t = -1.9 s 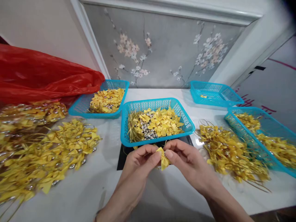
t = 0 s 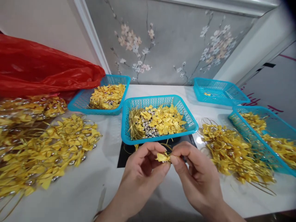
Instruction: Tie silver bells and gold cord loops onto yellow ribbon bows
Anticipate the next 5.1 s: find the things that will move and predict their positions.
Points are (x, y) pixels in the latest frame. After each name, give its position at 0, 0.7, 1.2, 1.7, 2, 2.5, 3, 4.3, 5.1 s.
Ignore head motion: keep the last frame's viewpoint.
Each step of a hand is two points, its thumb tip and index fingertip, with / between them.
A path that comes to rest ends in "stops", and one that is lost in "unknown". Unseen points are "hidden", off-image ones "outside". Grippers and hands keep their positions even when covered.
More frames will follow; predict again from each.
yellow ribbon bow with silver bell and gold loop: (164, 158) (165, 159) (167, 157) (165, 155) (163, 156) (167, 155) (166, 156) (171, 158) (169, 153)
left hand: (171, 161)/(166, 154) (163, 155)/(164, 158) (162, 153)/(165, 162) (160, 152)/(161, 163) (161, 151)/(160, 161) (163, 152)/(165, 155) (163, 149)/(162, 160) (170, 157)/(168, 152) (169, 155)/(169, 160)
right hand: (174, 157)/(172, 164) (171, 154)/(172, 164) (163, 160)/(161, 154) (162, 162)/(162, 156) (164, 160)/(162, 155) (167, 156)/(169, 158) (173, 144)/(170, 163) (171, 148)/(172, 162) (170, 146)/(172, 158)

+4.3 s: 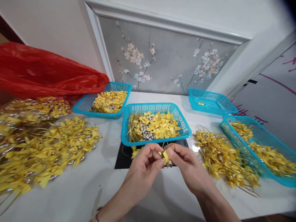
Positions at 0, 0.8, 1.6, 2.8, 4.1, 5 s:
yellow ribbon bow with silver bell and gold loop: (166, 158) (164, 153) (165, 153) (166, 155) (173, 165) (177, 164)
left hand: (165, 157)/(164, 153) (164, 155)/(164, 160) (166, 151)/(166, 156) (155, 142)/(159, 144) (164, 166)/(173, 164) (157, 169)/(180, 168)
right hand: (166, 148)/(167, 162) (166, 147)/(167, 158) (168, 145)/(168, 156) (171, 150)/(171, 160) (182, 164)/(179, 167) (191, 164)/(189, 168)

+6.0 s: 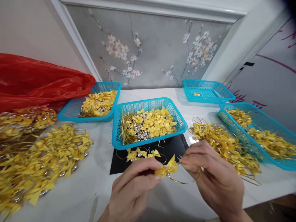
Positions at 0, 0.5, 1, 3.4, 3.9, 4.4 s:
yellow ribbon bow with silver bell and gold loop: (167, 169) (169, 167) (168, 168) (149, 162) stops
left hand: (147, 175)/(163, 181) (150, 174)/(165, 179) (154, 169)/(167, 169) (150, 153)/(150, 149) (143, 156)/(147, 158) (138, 152)/(141, 153)
right hand: (185, 161)/(181, 166) (187, 156)/(184, 163) (178, 159)/(176, 162) unknown

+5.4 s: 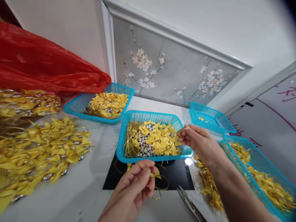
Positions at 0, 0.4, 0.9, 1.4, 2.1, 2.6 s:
yellow ribbon bow with gold cord: (174, 143) (159, 154) (206, 163) (223, 187) (201, 175) (193, 175)
left hand: (151, 170)/(153, 165) (157, 172)/(157, 173) (141, 139)/(142, 141) (141, 132)/(139, 125) (150, 125)/(148, 125) (138, 117)/(134, 121)
right hand: (183, 126)/(183, 135) (173, 140)/(172, 154) (226, 163)/(221, 170) (242, 185)/(239, 198) (213, 171)/(205, 177) (204, 171)/(197, 181)

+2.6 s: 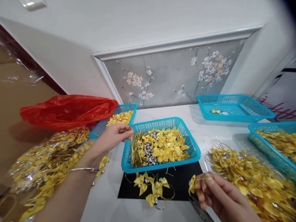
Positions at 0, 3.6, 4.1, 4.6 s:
left hand: (134, 131)/(133, 135) (166, 128)/(167, 133) (132, 141)/(128, 149) (167, 136)/(165, 139)
right hand: (205, 179)/(199, 190) (197, 174)/(194, 193) unknown

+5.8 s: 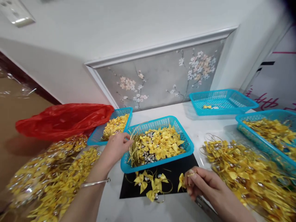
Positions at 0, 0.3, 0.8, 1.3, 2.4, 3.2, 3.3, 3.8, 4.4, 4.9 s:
yellow ribbon bow with gold cord: (181, 181) (181, 180) (181, 173) (180, 177) (181, 173) (179, 180) (180, 178) (181, 173) (180, 178) (178, 178)
left hand: (136, 139)/(133, 140) (141, 138)/(139, 139) (170, 126)/(169, 121) (152, 122)/(149, 120) unknown
right hand: (186, 171)/(189, 189) (187, 170)/(190, 187) (189, 162)/(188, 180) (188, 166)/(187, 183) (188, 163)/(187, 179) (186, 170)/(189, 189) (185, 168)/(188, 187) (187, 162)/(187, 180) (186, 168)/(187, 186) (184, 167)/(185, 184)

